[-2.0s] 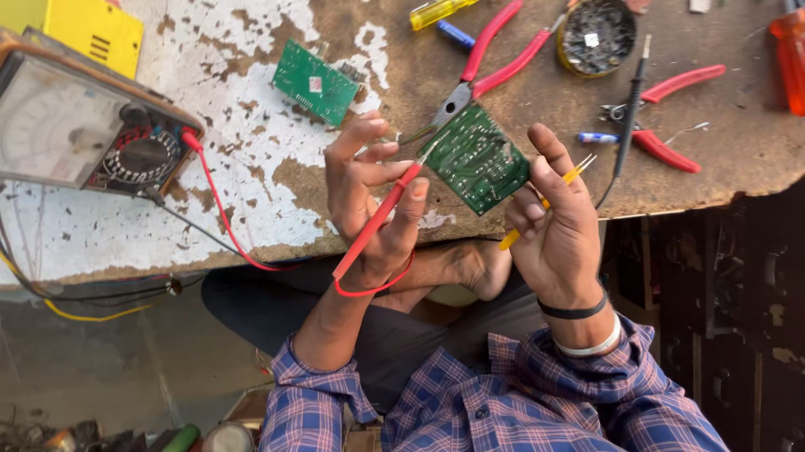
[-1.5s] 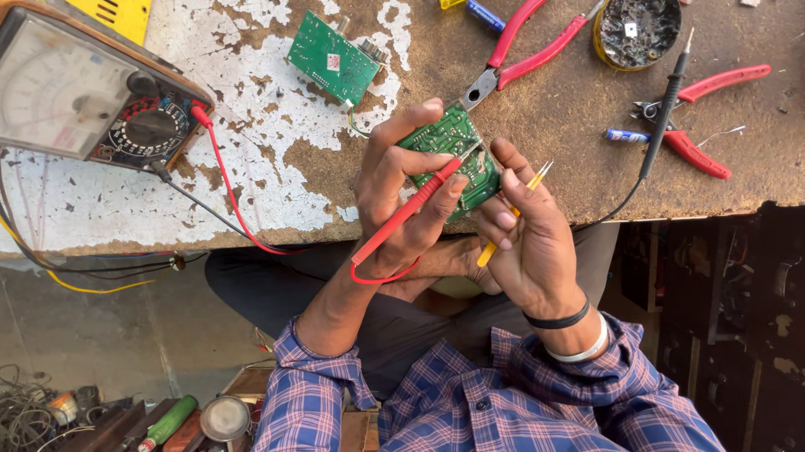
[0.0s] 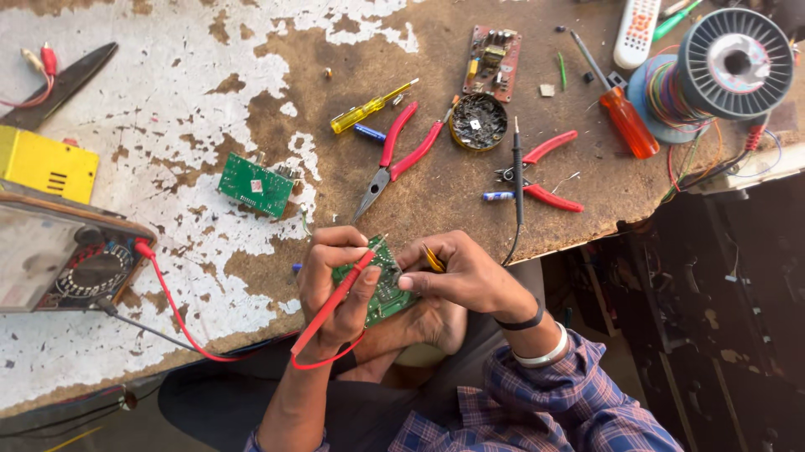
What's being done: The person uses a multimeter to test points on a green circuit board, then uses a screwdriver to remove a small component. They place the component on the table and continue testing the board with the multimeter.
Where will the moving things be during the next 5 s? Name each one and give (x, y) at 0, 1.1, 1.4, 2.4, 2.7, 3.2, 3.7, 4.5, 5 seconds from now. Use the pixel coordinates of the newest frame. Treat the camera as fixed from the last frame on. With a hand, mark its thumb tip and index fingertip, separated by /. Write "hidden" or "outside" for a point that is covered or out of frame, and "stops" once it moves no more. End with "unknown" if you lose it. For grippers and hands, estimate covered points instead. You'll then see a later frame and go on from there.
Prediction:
dark green circuit board with wire: (377, 281) (379, 255) (381, 251) (357, 264) (356, 263) (353, 262) (354, 262) (350, 272) (346, 268)
red multimeter probe: (335, 300) (355, 280) (359, 272) (345, 288) (343, 285) (343, 284) (343, 285) (333, 287) (331, 287)
yellow tweezers: (431, 259) (442, 217) (438, 221) (446, 277) (440, 273) (435, 268) (433, 267) (427, 271) (429, 273)
left hand: (378, 269)/(358, 254) (384, 242)/(363, 235) (388, 238)/(368, 227) (364, 247)/(341, 240) (366, 245)/(341, 239) (363, 245)/(340, 237) (365, 246)/(340, 240) (354, 247)/(327, 242) (354, 247)/(326, 242)
right hand: (400, 287)/(396, 274) (450, 224)/(435, 203) (446, 233)/(436, 209) (416, 274)/(414, 263) (406, 267)/(411, 261) (405, 263)/(406, 257) (403, 264)/(404, 253) (389, 264)/(393, 261) (390, 267)/(395, 263)

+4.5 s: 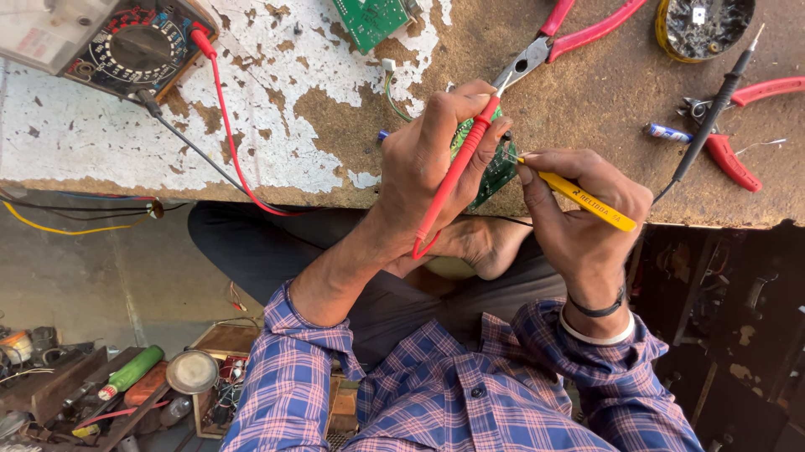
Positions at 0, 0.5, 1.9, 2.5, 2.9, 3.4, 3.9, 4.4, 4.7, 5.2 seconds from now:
red multimeter probe: (458, 168) (459, 167) (471, 162) (480, 156) (475, 165) (472, 158) (476, 158) stops
yellow tweezers: (577, 195) (580, 199) (563, 198) (562, 206) (686, 236) (612, 198) (596, 195) (599, 187) (602, 183) (588, 197)
left hand: (508, 127)/(478, 106) (510, 127)/(480, 105) (505, 110)/(481, 93) (499, 114)/(480, 97) (503, 116)/(479, 109) stops
right hand: (528, 167)/(536, 166) (528, 171)/(539, 169) (521, 172)/(529, 165) (519, 169)/(531, 171) (624, 183)/(639, 189) (565, 176)/(574, 179) (546, 165)/(561, 170) (548, 165)/(563, 163) (548, 159)/(565, 160) (542, 167)/(555, 165)

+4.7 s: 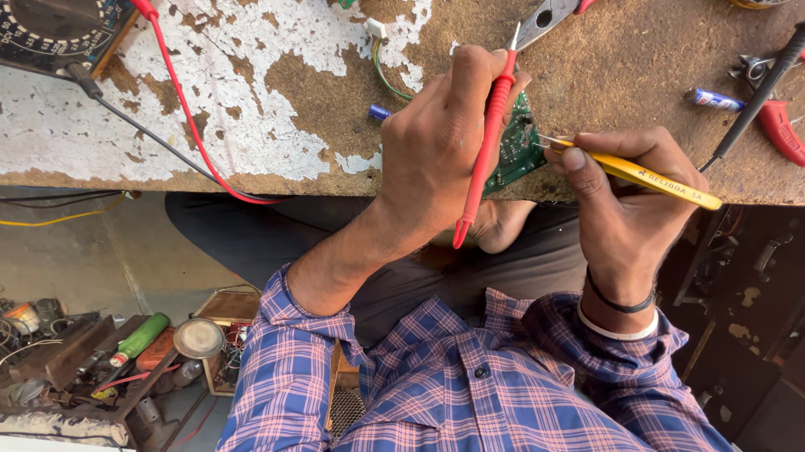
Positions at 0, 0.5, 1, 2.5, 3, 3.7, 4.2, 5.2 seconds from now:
yellow tweezers: (633, 172) (614, 187) (592, 204) (617, 185) (616, 183) (601, 195) (605, 192) (666, 196)
right hand: (568, 143)/(587, 143) (558, 151)/(574, 148) (544, 153)/(564, 155) (558, 150)/(582, 149) (555, 149)/(574, 151) (549, 147)/(575, 148) (557, 151)/(581, 157) (612, 153)/(637, 157)

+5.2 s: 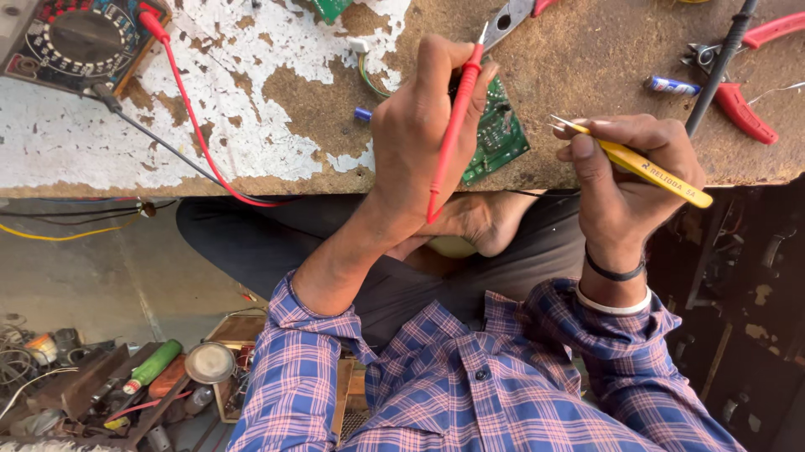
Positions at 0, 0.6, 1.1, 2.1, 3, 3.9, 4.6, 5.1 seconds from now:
yellow tweezers: (635, 162) (616, 138) (626, 135) (604, 144) (589, 170) (585, 166) (578, 153) (579, 140)
right hand: (583, 128)/(607, 129) (561, 132)/(573, 125) (573, 132)/(578, 123) (558, 136)/(556, 126) (546, 151)/(551, 143) (527, 146)/(531, 130) (520, 138)/(526, 129) (520, 140)/(529, 129)

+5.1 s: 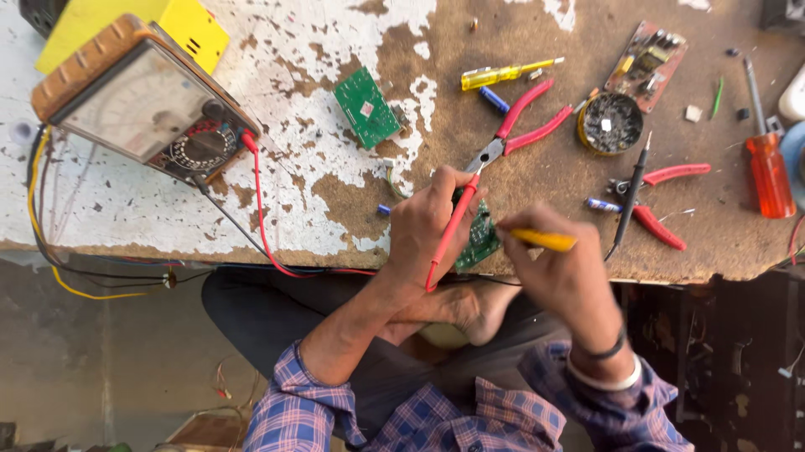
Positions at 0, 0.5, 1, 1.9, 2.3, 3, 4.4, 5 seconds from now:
dark green circuit board with wire: (475, 240) (475, 235) (472, 235) (480, 233) (487, 234) (487, 234) (488, 222) (486, 224)
yellow tweezers: (537, 237) (540, 244) (524, 245) (516, 251) (519, 245) (523, 239) (575, 261) hidden
left hand: (483, 192)/(465, 181) (482, 188)/(462, 176) (481, 191)/(462, 180) (491, 188)/(474, 178) (497, 189)/(480, 175) (495, 190)/(479, 177) (499, 196)/(480, 181) (500, 195)/(480, 180)
right hand: (497, 235)/(503, 228) (505, 240)/(514, 226) (500, 238)/(504, 225) (502, 234)/(518, 237) (503, 235)/(519, 235) (498, 230)/(515, 230) (531, 234)/(533, 220) unknown

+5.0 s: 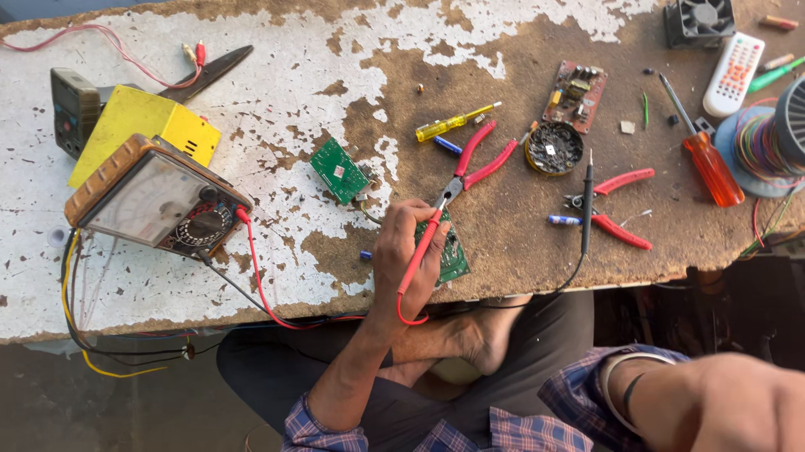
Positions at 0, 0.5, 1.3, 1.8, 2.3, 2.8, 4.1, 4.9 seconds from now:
dark green circuit board with wire: (443, 251) (444, 247) (444, 246) (442, 248) (450, 247) (442, 246) (423, 246) (428, 242)
red multimeter probe: (420, 252) (420, 250) (420, 249) (419, 250) (420, 250) (409, 273) (383, 256) (386, 254)
yellow tweezers: hidden hidden hidden (597, 302) (510, 265) (511, 271) (511, 252) (491, 240)
left hand: (448, 225)/(430, 216) (448, 222)/(429, 213) (448, 221)/(430, 212) (442, 224)/(427, 214) (450, 222)/(435, 213) (435, 233)/(420, 222) (404, 221)/(401, 216) (409, 218)/(406, 216)

